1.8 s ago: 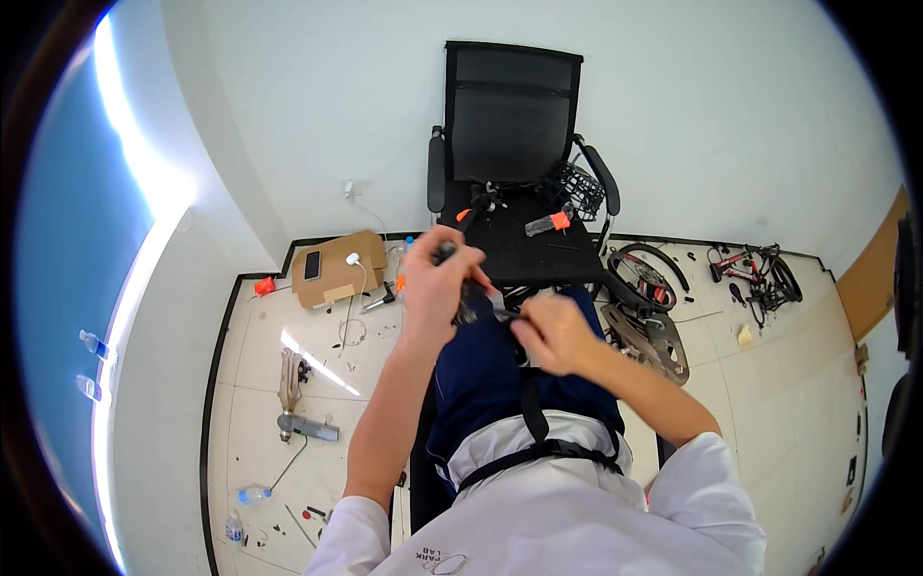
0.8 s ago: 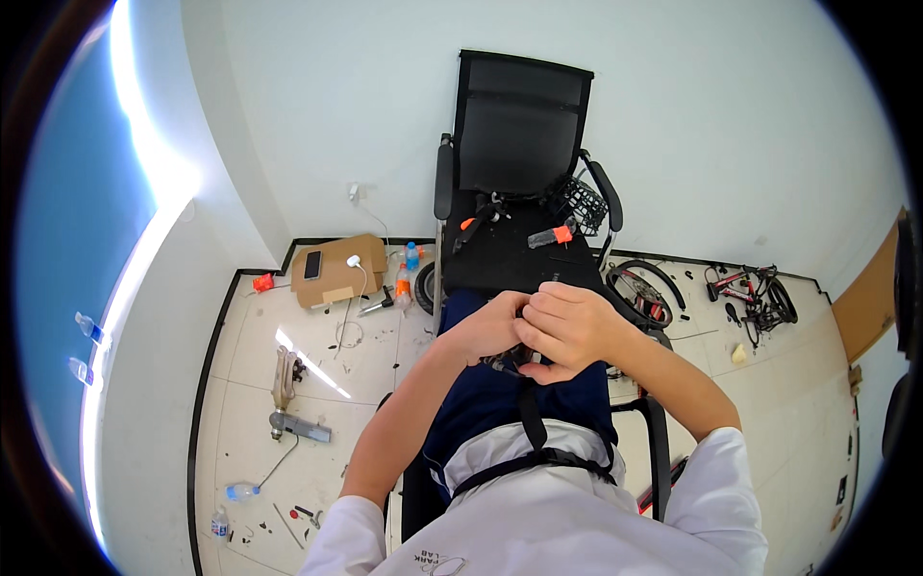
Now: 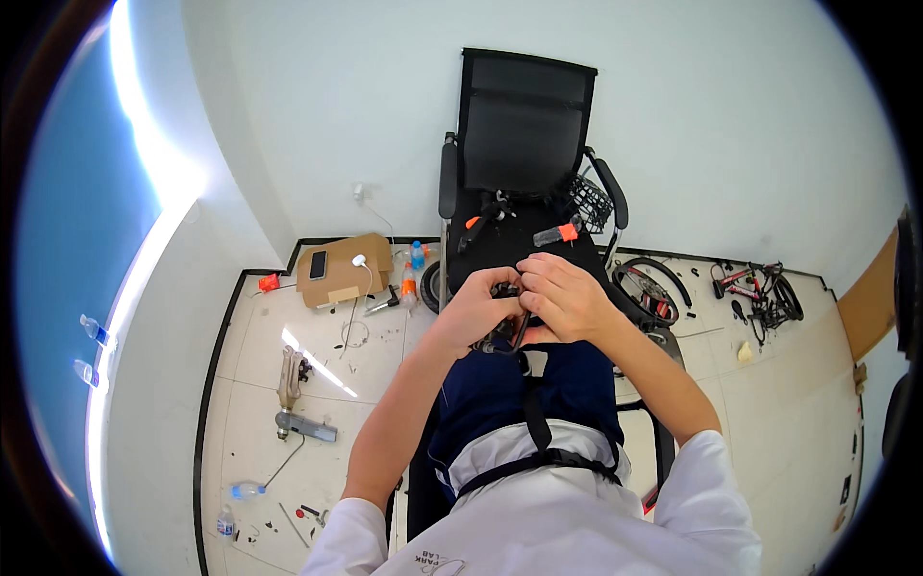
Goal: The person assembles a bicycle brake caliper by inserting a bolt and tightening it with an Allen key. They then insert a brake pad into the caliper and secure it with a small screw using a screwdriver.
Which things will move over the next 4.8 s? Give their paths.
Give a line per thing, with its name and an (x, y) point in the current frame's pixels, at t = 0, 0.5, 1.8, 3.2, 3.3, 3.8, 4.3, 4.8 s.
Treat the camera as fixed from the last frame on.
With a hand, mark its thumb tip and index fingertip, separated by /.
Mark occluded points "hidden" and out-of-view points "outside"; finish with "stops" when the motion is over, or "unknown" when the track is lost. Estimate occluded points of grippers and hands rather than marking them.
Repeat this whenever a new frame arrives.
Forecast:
black bicycle brake caliper: (503, 324) (515, 340) hidden (437, 271) (441, 269) (536, 330) (537, 374) (496, 321)
long black Allen key: (519, 330) (536, 339) hidden hidden (480, 352) (458, 360) (460, 266) (512, 314)
left hand: (526, 303)/(529, 296) (526, 294)/(554, 307) (583, 359)/(552, 384) (410, 242)/(423, 249) (415, 234)/(430, 247) (543, 311)/(535, 339) (556, 345)/(556, 367) (492, 250)/(510, 275)
right hand: (517, 339)/(533, 297) (534, 341)/(561, 309) (511, 406)/(500, 376) (472, 300)/(483, 346) (477, 316)/(477, 351) (496, 413)/(475, 391) (502, 350)/(501, 328) (511, 303)/(520, 282)

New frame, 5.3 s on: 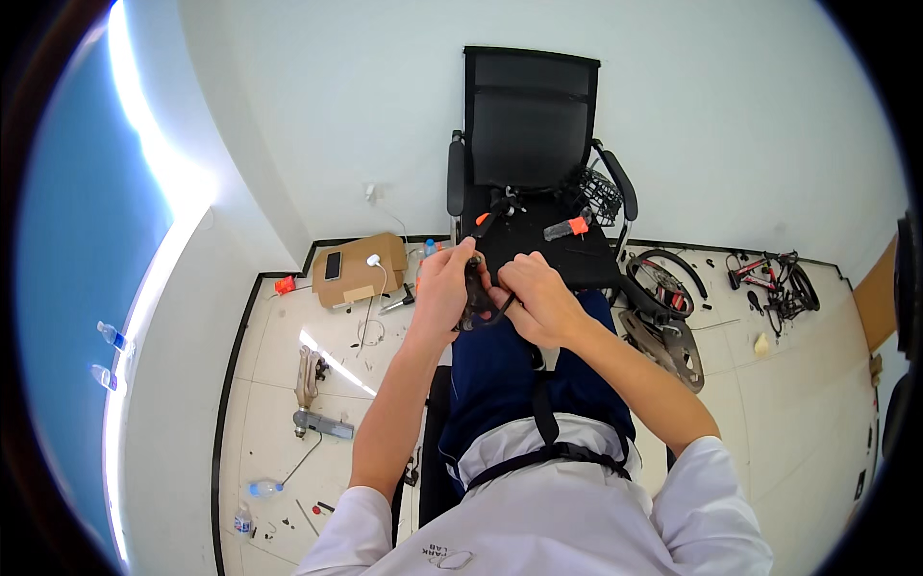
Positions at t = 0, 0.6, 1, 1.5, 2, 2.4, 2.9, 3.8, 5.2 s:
black bicycle brake caliper: (477, 295) (491, 285) (505, 300) (494, 281) (507, 265) (499, 287) (503, 290) (516, 299) (513, 314)
long black Allen key: (506, 305) (508, 283) (539, 281) (578, 279) (540, 300) (538, 303) (540, 299) (611, 303) (611, 343)
left hand: (468, 237)/(480, 266) (478, 246)/(505, 256) (500, 251)/(533, 277) (462, 234)/(499, 249) (477, 240)/(512, 231) (481, 254)/(498, 264) (478, 253)/(502, 268) (491, 237)/(523, 283) (486, 267)/(512, 291)
right hand: (501, 297)/(509, 297) (513, 277)/(524, 265) (513, 349)/(531, 323) (587, 280)/(577, 296) (537, 304)/(535, 309) (538, 310)/(539, 323) (539, 317)/(538, 335) (650, 268)/(630, 273) (560, 351)/(557, 336)

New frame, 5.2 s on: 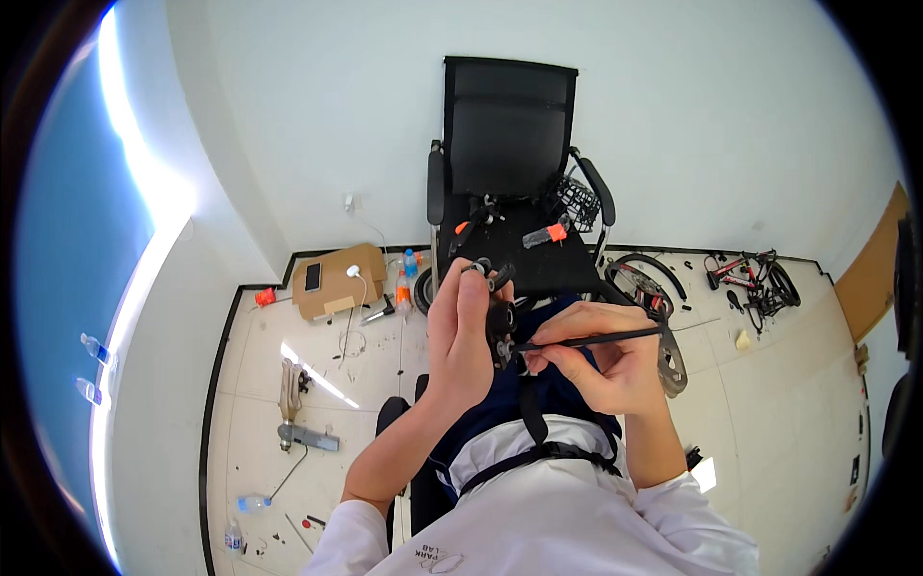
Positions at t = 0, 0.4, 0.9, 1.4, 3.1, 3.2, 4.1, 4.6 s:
black bicycle brake caliper: (498, 317) (511, 321) (503, 310) (504, 311) (517, 287) (519, 291) (496, 265) (496, 276)
long black Allen key: (594, 340) (593, 339) (580, 317) (583, 330) (608, 263) (606, 259) (596, 270) (595, 275)
left hand: (470, 271)/(495, 294) (484, 291)/(500, 291) (482, 275)/(493, 283) (486, 278)/(494, 289) (530, 304)/(532, 267) (534, 313)/(536, 268) (492, 291)/(502, 236) (503, 314)/(516, 246)
right hand: (545, 350)/(541, 336) (542, 355)/(542, 346) (529, 336)/(531, 325) (533, 345)/(532, 330) (581, 281)/(577, 280) (582, 279)/(578, 278) (576, 274)/(560, 267) (579, 282)/(565, 265)

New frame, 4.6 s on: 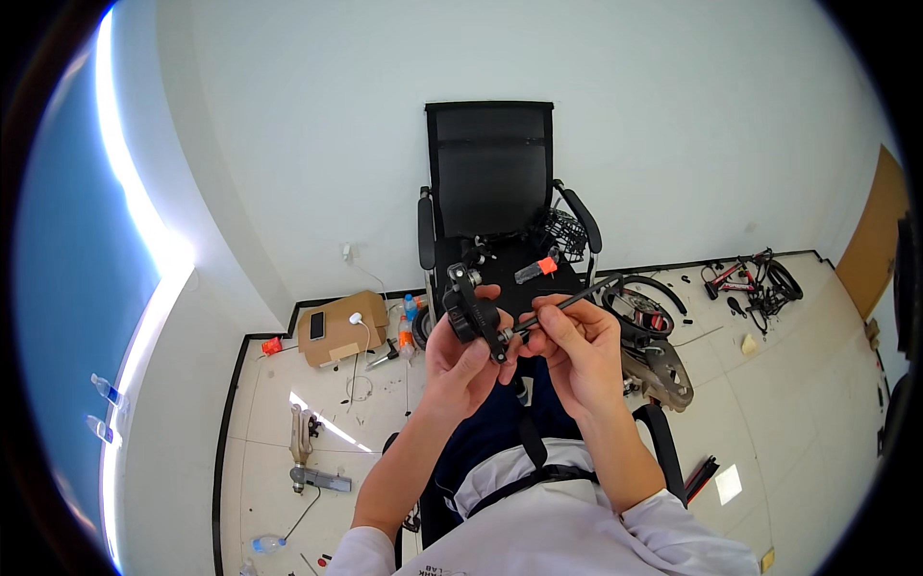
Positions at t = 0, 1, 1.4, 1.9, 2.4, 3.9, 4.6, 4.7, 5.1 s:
long black Allen key: (565, 302) (563, 304) (568, 315) (571, 325) (562, 326) (565, 331) (567, 340) (556, 329) (561, 338)
left hand: (480, 345)/(491, 284) (471, 333)/(493, 280) (476, 336)/(498, 283) (473, 338)/(504, 289) (464, 326)/(500, 283) (464, 326)/(507, 289) (461, 322)/(506, 291) (456, 319)/(500, 290) (453, 318)/(500, 292)
right hand: (550, 310)/(536, 296) (535, 320)/(525, 311) (529, 333)/(522, 322) (528, 334)/(526, 337) (526, 327)/(525, 326) (523, 330)/(524, 327) (518, 327)/(524, 332) (514, 328)/(519, 325) (513, 335)/(517, 337)

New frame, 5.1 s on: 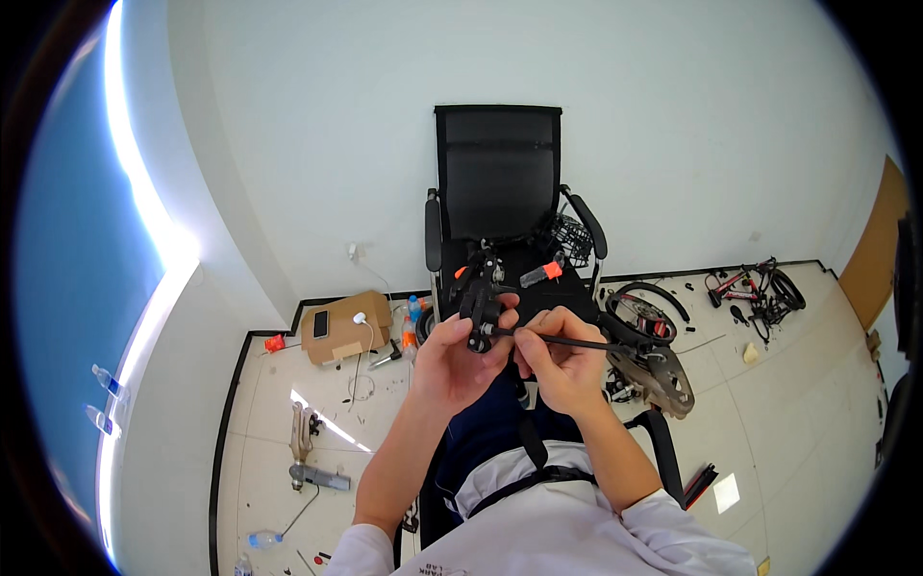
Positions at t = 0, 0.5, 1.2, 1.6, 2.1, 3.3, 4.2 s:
long black Allen key: (565, 341) (561, 351) (576, 350) (566, 354) (561, 343) (561, 335) (543, 338)
left hand: (460, 319)/(507, 295) (460, 328)/(509, 300) (472, 333)/(519, 304) (469, 329)/(514, 302) (465, 325)/(511, 299) (466, 324)/(507, 296) (468, 319)/(488, 304)
right hand: (519, 337)/(522, 339) (522, 344)/(528, 344) (529, 339)/(534, 353) (531, 346)/(532, 340) (527, 343)/(533, 341) (537, 330)/(534, 326) (570, 344)/(578, 328)

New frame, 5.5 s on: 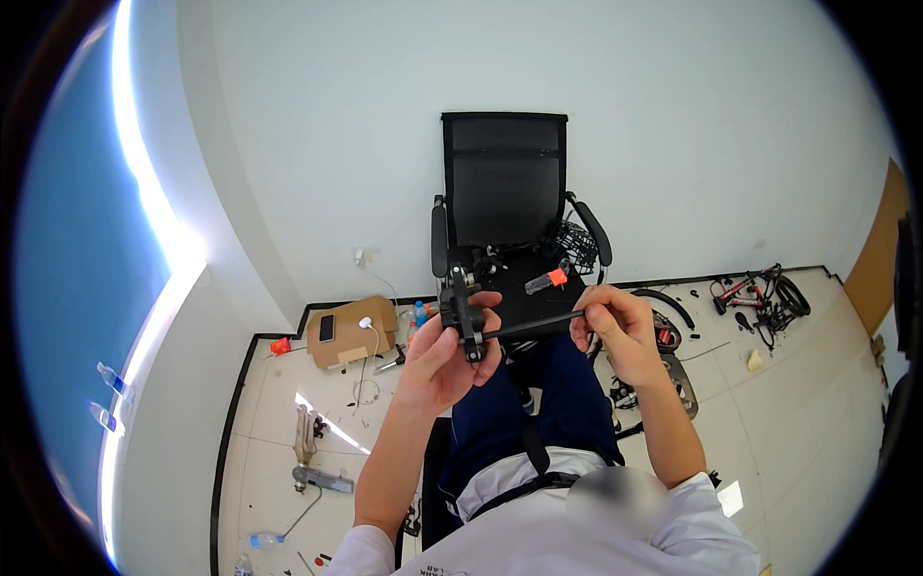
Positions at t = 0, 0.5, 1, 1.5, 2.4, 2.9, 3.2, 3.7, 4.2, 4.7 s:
black bicycle brake caliper: (461, 312) (466, 321) (487, 340) (483, 346) (564, 505) (560, 463) (549, 402) (480, 335) stops
long black Allen key: (542, 323) (540, 345) (556, 379) (523, 391) hidden hidden hidden (593, 318) (525, 371) (510, 403)
left hand: (446, 327)/(492, 295) (433, 314)/(494, 312) (450, 324)/(513, 339) (482, 374)/(498, 346) (565, 514)/(581, 483) (563, 484)/(568, 445) (569, 417)/(545, 405) (462, 297)/(494, 330) (448, 295)/(488, 321) (447, 296)/(487, 322)
right hand: (586, 311)/(578, 318) (579, 357)/(584, 339) (591, 392)/(606, 379) (542, 399)/(587, 407) (543, 487)/(548, 497) (549, 482)/(537, 475) (564, 434)/(566, 433) (588, 336)/(589, 335) (546, 377)/(552, 372) (534, 421)/(500, 387)

